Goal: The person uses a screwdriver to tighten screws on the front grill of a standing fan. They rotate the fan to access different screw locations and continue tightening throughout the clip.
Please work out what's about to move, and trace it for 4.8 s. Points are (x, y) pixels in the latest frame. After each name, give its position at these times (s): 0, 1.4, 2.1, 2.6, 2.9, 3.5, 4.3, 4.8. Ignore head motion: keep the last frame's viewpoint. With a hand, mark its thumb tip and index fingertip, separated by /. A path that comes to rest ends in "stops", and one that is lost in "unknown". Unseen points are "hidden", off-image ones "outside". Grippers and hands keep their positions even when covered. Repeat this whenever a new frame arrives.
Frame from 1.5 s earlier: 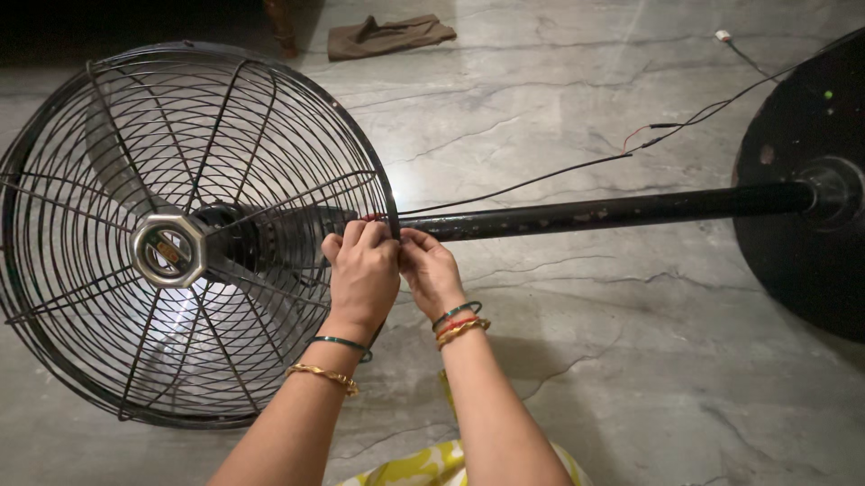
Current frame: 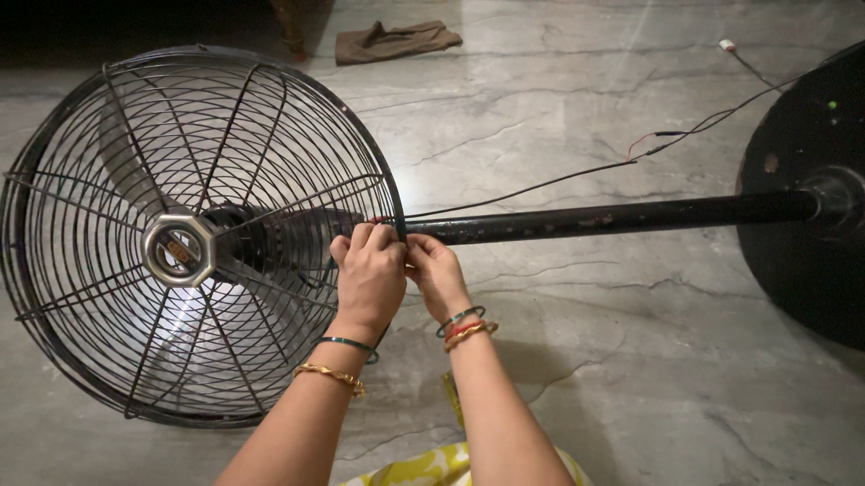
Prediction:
black pedestal fan: (311, 240) (310, 241) (311, 241) (313, 241) (312, 241) (313, 240) (306, 239) (300, 254)
small metal screw with nut: hidden hidden hidden hidden hidden hidden (411, 245) (434, 249)
left hand: (399, 255)/(402, 256) (399, 256)/(401, 258) (398, 259)/(401, 258) (400, 258)/(401, 258) (400, 257)/(402, 257) (400, 257)/(401, 254) (396, 251)/(390, 248) (365, 317)/(364, 310)
right hand: (412, 241)/(401, 240) (412, 247)/(402, 240) (410, 247)/(400, 237) (412, 247)/(401, 238) (410, 247)/(403, 239) (411, 249)/(402, 239) (423, 251)/(421, 236) (441, 255)/(436, 243)

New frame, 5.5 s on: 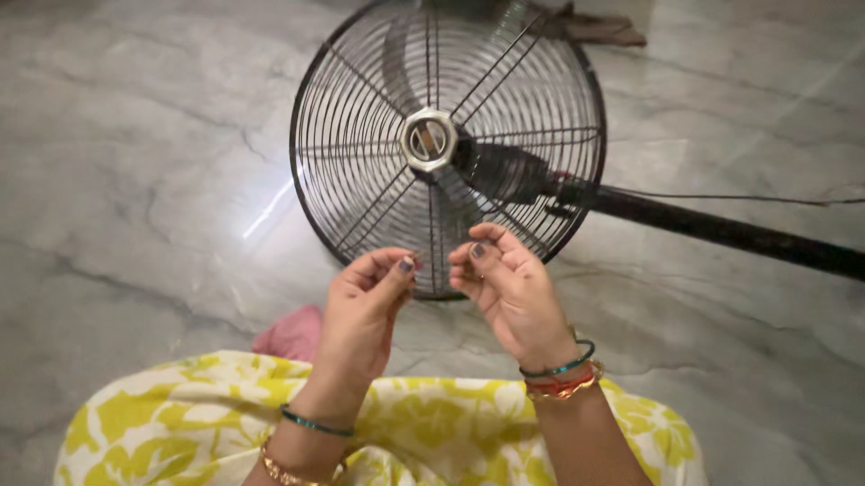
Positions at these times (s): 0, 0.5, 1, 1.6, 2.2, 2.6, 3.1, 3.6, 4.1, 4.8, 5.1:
small metal screw with nut: (473, 244) (384, 247) (398, 238) (404, 240) (408, 248) (405, 243) (406, 244) (406, 242) (403, 241) (411, 235) (421, 233)
left hand: (404, 265)/(408, 259) (405, 270)/(414, 266) (412, 270)/(420, 266) (418, 273)/(425, 269) (426, 279)/(433, 276) (422, 275)/(430, 273) (421, 275)/(428, 268) stops
right hand: (482, 250)/(474, 237) (447, 267)/(436, 260) (443, 267)/(432, 258) (439, 271)/(432, 266) (436, 269)/(439, 271) (437, 264)/(442, 269) (442, 260)/(439, 269) (440, 272)/(443, 262) (437, 269)/(437, 262) (438, 263)/(439, 255) (433, 269)/(438, 256)

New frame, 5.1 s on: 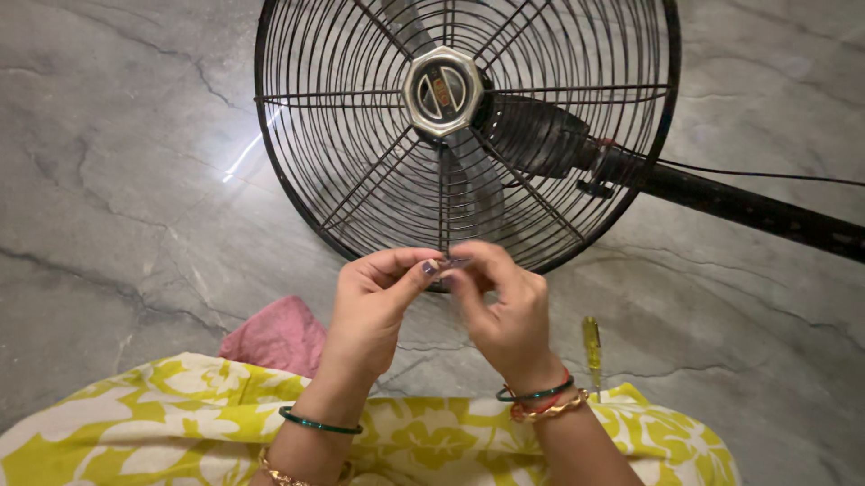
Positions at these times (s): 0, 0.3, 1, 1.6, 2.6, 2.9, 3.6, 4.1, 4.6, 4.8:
black pedestal fan: (537, 136) (537, 136) (515, 123) (508, 117) (514, 116) (506, 117) (504, 116) (509, 115) stops
small metal screw with nut: (447, 263) (462, 258) outside (754, 317) (759, 356) stops
left hand: (428, 267)/(437, 258) (432, 260)/(440, 249) (552, 172)/(533, 102) (532, 170)/(511, 112) (549, 182)/(535, 119) (550, 179)/(535, 117) (496, 107)/(472, 43) (499, 111)/(478, 49) (503, 114)/(484, 60) (501, 112)/(486, 59)
right hand: (449, 271)/(456, 254) (465, 255)/(464, 253) outside (747, 316)/(749, 318) (589, 189)/(614, 180) (565, 203)/(566, 199) (561, 199)/(557, 203) (599, 193)/(616, 183) (570, 199)/(578, 189) (573, 199)/(571, 192)

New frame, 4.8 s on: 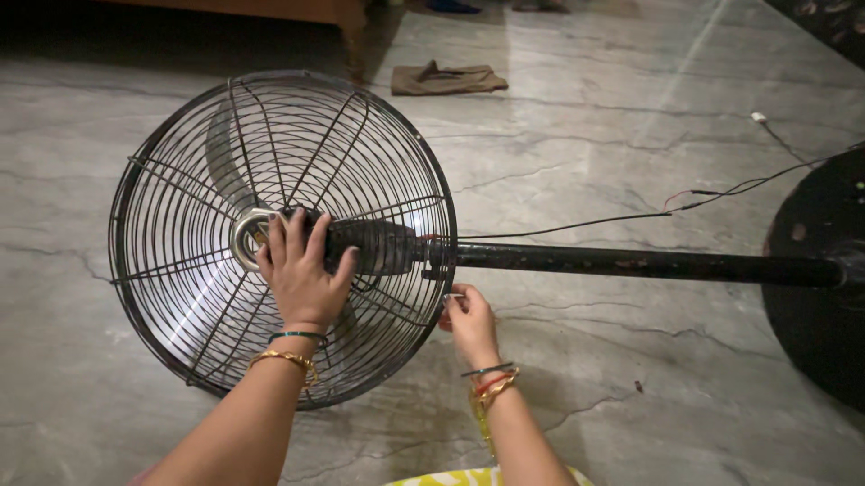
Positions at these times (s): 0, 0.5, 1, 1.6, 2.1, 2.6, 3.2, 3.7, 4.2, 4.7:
black pedestal fan: (374, 247) (376, 248) (378, 251) (383, 250) (381, 255) (373, 261) (373, 267) (372, 260) (369, 252) (371, 241)
yellow-handled screwdriver: (481, 420) (481, 420) (489, 430) (523, 283) (472, 298) (466, 322) (475, 346) (441, 347) (436, 332) (441, 311)
left hand: (352, 252)/(326, 217) (337, 244)/(297, 214) (337, 247)/(299, 217) (342, 247)/(305, 217) (340, 251)/(302, 218) (291, 322)/(278, 274) (142, 345)/(129, 348) (183, 337)/(192, 341) (180, 342)/(194, 353) (198, 355)/(211, 364)
right hand: (449, 297)/(447, 291) (453, 321)/(451, 314) (474, 392)/(483, 391) (510, 286)/(524, 280) (452, 299)/(461, 295) (446, 326)/(454, 319) (452, 348)/(463, 339) (414, 338)/(437, 327) (417, 323)/(434, 324) (422, 307)/(435, 303)

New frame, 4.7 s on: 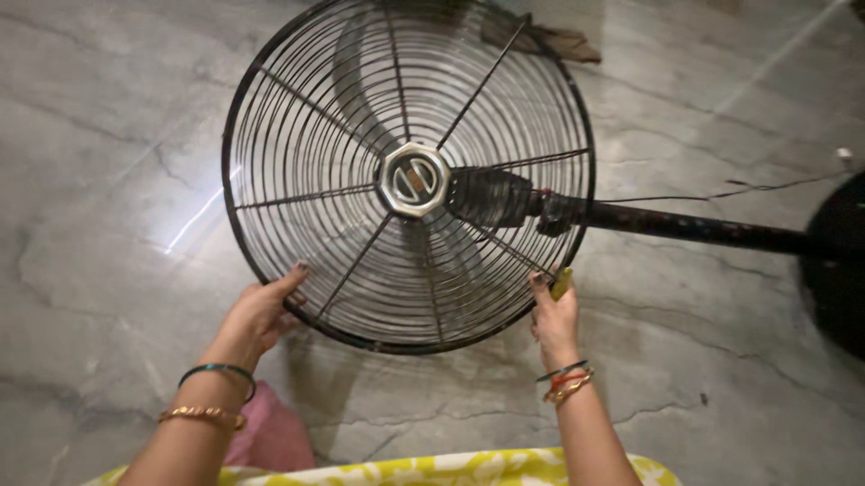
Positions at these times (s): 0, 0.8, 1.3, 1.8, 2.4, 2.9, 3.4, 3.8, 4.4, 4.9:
black pedestal fan: (493, 197) (502, 195) (518, 206) (515, 206) (516, 174) (496, 175) (470, 172) (468, 174) (460, 167) (431, 170)
yellow-handled screwdriver: (561, 283) (581, 277) (588, 287) (589, 283) (590, 241) (573, 237) (554, 229) (552, 231) (578, 338) (471, 379)
left hand: (302, 268)/(305, 278) (328, 297)/(318, 322) (348, 314)/(337, 326) (314, 289)/(305, 283) (343, 296)/(334, 299) (320, 305)/(307, 306) (301, 335)/(293, 330) (295, 331)/(271, 327) (266, 307)/(253, 312) (258, 338)/(270, 342)
right hand: (536, 275)/(541, 273) (562, 269)/(558, 279) (579, 277)/(565, 282) (580, 270)/(565, 273) (585, 230)/(565, 242) (565, 228)/(548, 240) (546, 218)/(528, 232) (543, 219)/(526, 238) (585, 318)/(560, 326) (496, 387)/(486, 375)

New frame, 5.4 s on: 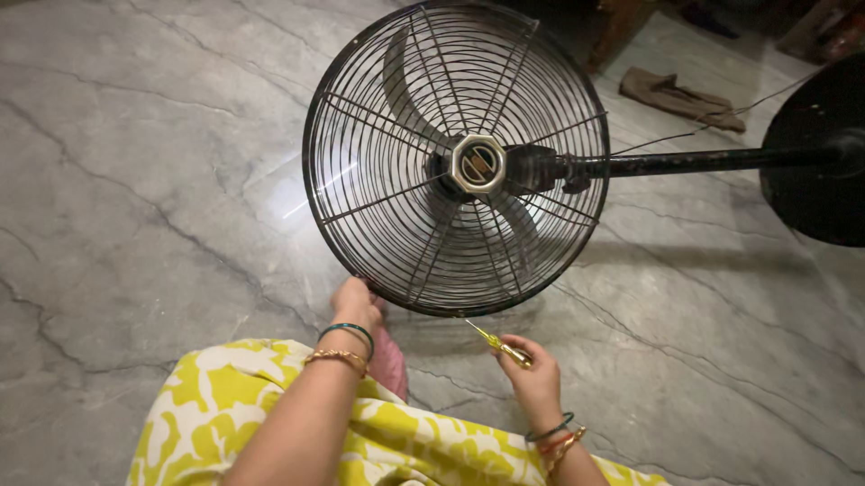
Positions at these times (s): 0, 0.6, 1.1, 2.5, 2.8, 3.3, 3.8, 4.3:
black pedestal fan: (532, 169) (543, 155) (563, 181) (567, 168) (575, 169) (588, 173) (603, 184) (590, 196)
yellow-handled screwdriver: (497, 343) (566, 312) (630, 333) (567, 288) (569, 287) (593, 289) (646, 312) (651, 330)
left hand: (361, 279)/(363, 275) (344, 243)/(349, 240) (364, 256)/(367, 250) (382, 224)/(387, 231) (389, 237)/(394, 242) (410, 265)/(412, 257) (430, 258)/(429, 225) (445, 248)/(442, 232)
right hand: (500, 353)/(504, 340) (570, 316)/(575, 309) (642, 344)/(649, 338) (543, 279)/(543, 297) (551, 276)/(553, 299) (574, 278)/(576, 302) (625, 302)/(626, 323) (631, 315)/(629, 333)

